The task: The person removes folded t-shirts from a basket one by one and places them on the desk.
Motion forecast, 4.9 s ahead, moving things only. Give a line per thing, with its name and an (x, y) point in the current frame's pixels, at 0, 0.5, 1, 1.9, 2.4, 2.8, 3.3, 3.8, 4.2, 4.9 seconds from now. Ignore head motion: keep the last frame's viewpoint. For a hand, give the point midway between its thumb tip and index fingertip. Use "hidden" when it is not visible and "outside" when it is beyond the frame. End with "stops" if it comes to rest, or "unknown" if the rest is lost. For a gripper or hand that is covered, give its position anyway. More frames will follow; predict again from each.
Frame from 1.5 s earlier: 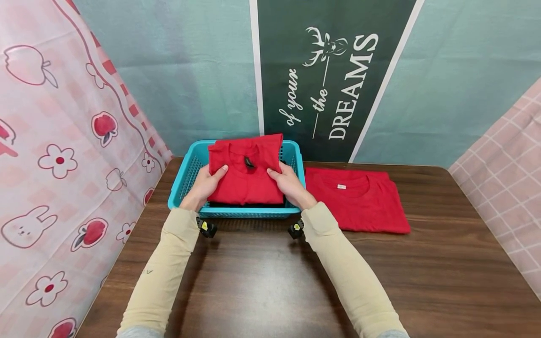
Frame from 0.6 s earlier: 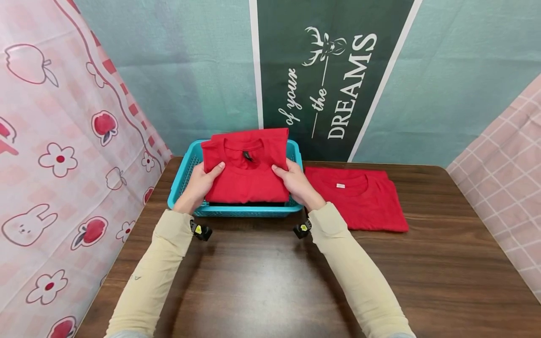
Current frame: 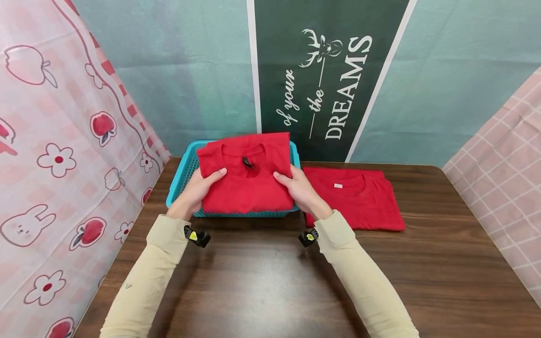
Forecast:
red folded t-shirt with black tag: (247, 177) (251, 190) (253, 207) (252, 237) (250, 259) (250, 268) (247, 266) stops
left hand: (229, 166) (230, 178) (229, 190) (228, 214) (227, 233) (227, 246) (225, 242) stops
right hand: (277, 169) (281, 179) (283, 191) (284, 216) (283, 236) (281, 247) (277, 245) (276, 247) (278, 248) (282, 248)

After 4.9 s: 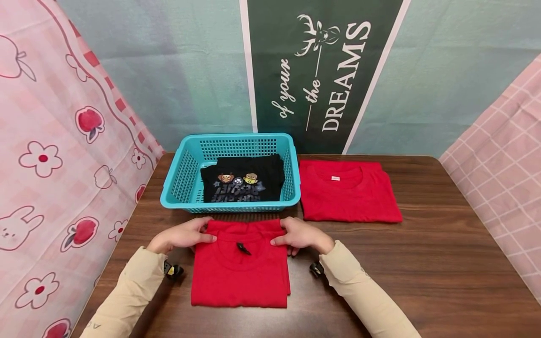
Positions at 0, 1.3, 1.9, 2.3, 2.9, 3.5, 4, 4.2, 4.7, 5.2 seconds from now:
left hand: (221, 236) (209, 234) (212, 205) (219, 179) (223, 179) (215, 178) (220, 179) (221, 178) stops
right hand: (280, 243) (291, 235) (281, 197) (269, 188) (269, 183) (271, 183) (271, 177) (272, 173) (264, 175) (263, 179)

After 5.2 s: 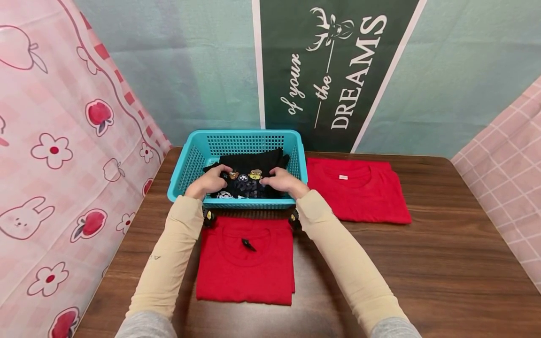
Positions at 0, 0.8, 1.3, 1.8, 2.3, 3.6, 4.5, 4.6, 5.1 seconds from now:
left hand: (232, 177) (234, 176) (234, 176) (237, 176) (235, 175) (236, 171) (231, 160) (231, 159) (233, 154)
right hand: (270, 177) (275, 175) (272, 173) (273, 176) (273, 176) (274, 165) (278, 159) (279, 158) (285, 154)

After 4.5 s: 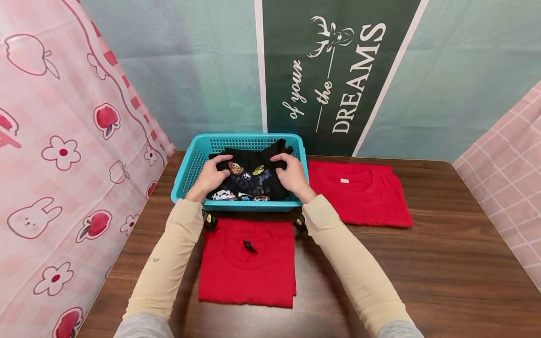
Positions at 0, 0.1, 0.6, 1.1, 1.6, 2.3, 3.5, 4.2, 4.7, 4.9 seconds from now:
black folded t-shirt with cartoon print: (249, 176) (250, 175) (253, 172) (258, 173) (262, 176) (274, 186) (299, 196) (317, 207) (331, 222) (335, 226)
left hand: (234, 163) (233, 162) (235, 157) (239, 157) (241, 157) (252, 164) (273, 180) (288, 194) (301, 209) (306, 215)
right hand: (279, 162) (280, 161) (286, 157) (292, 158) (299, 160) (312, 165) (342, 177) (360, 188) (374, 201) (378, 207)

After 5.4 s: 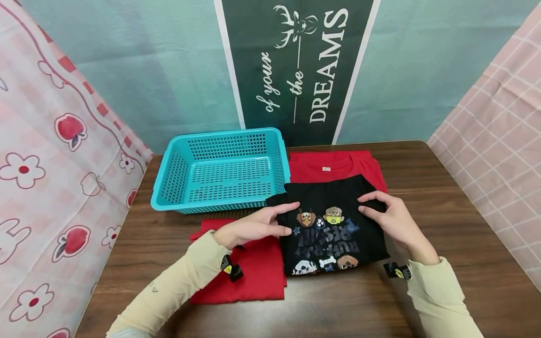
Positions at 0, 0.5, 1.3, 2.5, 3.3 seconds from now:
black folded t-shirt with cartoon print: (330, 227) (339, 240) (348, 254) (354, 263) (358, 265)
left hand: (301, 219) (311, 235) (320, 247) (324, 253) (325, 253)
right hand: (366, 205) (376, 220) (386, 233) (395, 244) (398, 249)

